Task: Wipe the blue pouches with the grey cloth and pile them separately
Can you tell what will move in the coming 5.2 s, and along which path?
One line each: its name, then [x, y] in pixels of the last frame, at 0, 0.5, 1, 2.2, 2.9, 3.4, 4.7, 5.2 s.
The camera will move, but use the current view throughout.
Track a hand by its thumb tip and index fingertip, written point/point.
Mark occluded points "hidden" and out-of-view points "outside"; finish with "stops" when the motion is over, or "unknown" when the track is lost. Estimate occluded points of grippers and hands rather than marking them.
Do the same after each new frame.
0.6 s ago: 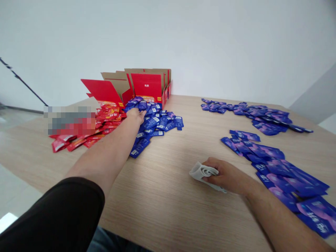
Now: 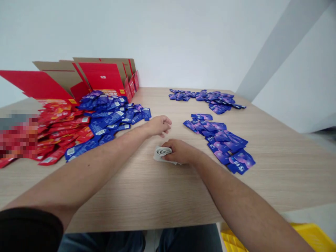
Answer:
grey cloth: [163, 153] [161, 155] [161, 155] [170, 140] [171, 151] [164, 146] [178, 159] [169, 162]
blue pouch: [191, 127] [186, 130] [180, 133] [169, 165] [171, 170] [166, 163] [177, 184] [172, 175]
right hand: [165, 158]/[162, 157] [163, 158]/[158, 154] [165, 161]/[162, 159] [168, 143]/[168, 140] [170, 157]/[169, 152] [164, 154]/[162, 149] [179, 166]/[176, 162] [175, 165]/[166, 164]

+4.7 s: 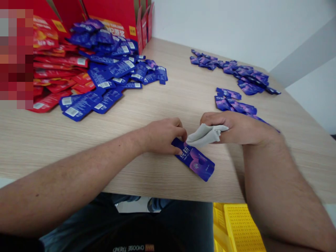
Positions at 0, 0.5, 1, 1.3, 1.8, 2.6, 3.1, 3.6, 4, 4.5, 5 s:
grey cloth: [206, 134] [192, 136] [190, 129] [201, 138] [202, 128] [190, 119] [199, 122] [195, 130] [189, 127] [211, 104] [209, 110]
blue pouch: [195, 160] [192, 151] [185, 136] [179, 123] [190, 118] [183, 131] [183, 127] [178, 121] [177, 119] [180, 127] [171, 132]
left hand: [179, 151]/[183, 140] [176, 129]/[180, 129] [171, 119]/[178, 117] [165, 115]/[172, 112] [174, 115]/[179, 114] [176, 115]/[176, 113] [174, 114]/[174, 111] [173, 109]/[174, 108] [181, 118]/[182, 119] [179, 123]/[182, 121] [173, 122]/[178, 124]
right hand: [206, 143]/[202, 138] [198, 141]/[187, 138] [200, 139]/[189, 136] [206, 143]/[195, 141] [204, 136]/[201, 131] [193, 123]/[185, 115] [199, 132]/[190, 128] [196, 139]/[191, 133] [187, 130]/[183, 124] [206, 100]/[210, 97] [212, 101]/[203, 101]

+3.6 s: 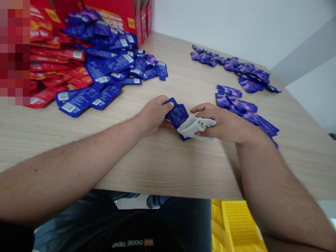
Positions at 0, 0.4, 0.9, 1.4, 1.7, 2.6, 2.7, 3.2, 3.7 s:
grey cloth: [195, 127] [189, 124] [212, 101] [211, 106] [210, 113] [211, 107] [202, 115] [205, 112] [199, 117]
blue pouch: [178, 118] [177, 116] [180, 125] [171, 130] [171, 130] [176, 128] [174, 130] [160, 110] [89, 21]
left hand: [174, 106]/[174, 105] [181, 115]/[182, 116] [180, 120]/[183, 118] [173, 119]/[179, 121] [176, 119]/[184, 123] [172, 117]/[176, 119] [171, 118]/[177, 119] [155, 99]/[157, 103] [86, 26]/[89, 26]
right hand: [196, 137]/[191, 131] [187, 127]/[184, 121] [208, 97]/[211, 94] [214, 97]/[205, 98] [210, 108]/[199, 103] [203, 104]/[205, 106] [200, 106]/[201, 107] [201, 103]/[201, 106] [195, 108]/[194, 111]

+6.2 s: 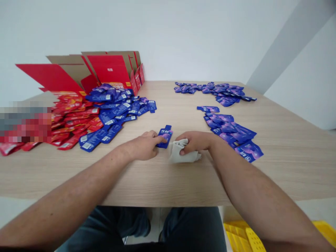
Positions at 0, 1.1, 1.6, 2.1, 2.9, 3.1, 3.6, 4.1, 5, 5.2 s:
grey cloth: [183, 152] [174, 130] [166, 134] [172, 129] [155, 142] [155, 157] [159, 137] [166, 129] [164, 141] [166, 140]
blue pouch: hidden [153, 148] [153, 150] [155, 150] [153, 138] [152, 137] [147, 137] [155, 147] [142, 133] [135, 126]
right hand: [181, 156]/[177, 152] [169, 128]/[173, 125] [165, 136]/[166, 134] [170, 131]/[171, 131] [158, 146]/[152, 142] [158, 159]/[153, 158] [156, 140]/[157, 137] [164, 131]/[166, 128] [163, 146]/[161, 144] [167, 144]/[162, 141]

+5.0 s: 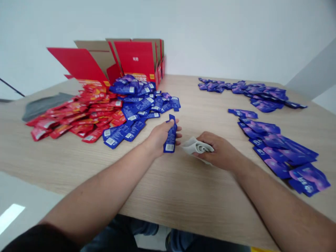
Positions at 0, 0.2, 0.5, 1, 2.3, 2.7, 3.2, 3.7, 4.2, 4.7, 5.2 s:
grey cloth: [197, 147] [196, 146] [193, 149] [193, 150] hidden [192, 138] [192, 138] [200, 135] [209, 131] [195, 161] [201, 166]
blue pouch: [171, 135] [165, 127] [141, 89] [129, 81] hidden hidden hidden hidden hidden hidden hidden
blue pouch: [309, 179] [309, 179] [309, 179] [309, 179] [309, 179] [321, 184] [321, 170] [210, 129] [193, 151] [190, 146] [192, 149]
left hand: [173, 121]/[178, 121] [173, 117]/[176, 115] [147, 96]/[148, 90] [130, 89]/[131, 84] [313, 179]/[294, 163] [293, 183]/[298, 166] [312, 161]/[302, 161] [202, 112]/[201, 111] [192, 134]/[190, 136] [189, 133]/[189, 137] [189, 133]/[189, 137]

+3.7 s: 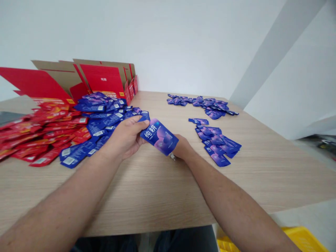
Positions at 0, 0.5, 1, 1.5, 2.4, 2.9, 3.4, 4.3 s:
grey cloth: [165, 144] [171, 140] [157, 167] [162, 171] [159, 152] [164, 144] [172, 139] [171, 140]
blue pouch: [160, 137] [158, 159] [155, 155] [158, 157] [158, 159] stops
left hand: [152, 125]/[151, 124] [156, 143]/[155, 145] [154, 143]/[153, 146] [155, 143]/[153, 147] [154, 143]/[153, 146] [155, 143]/[156, 145] [152, 148]/[158, 145] [158, 144]/[155, 147]

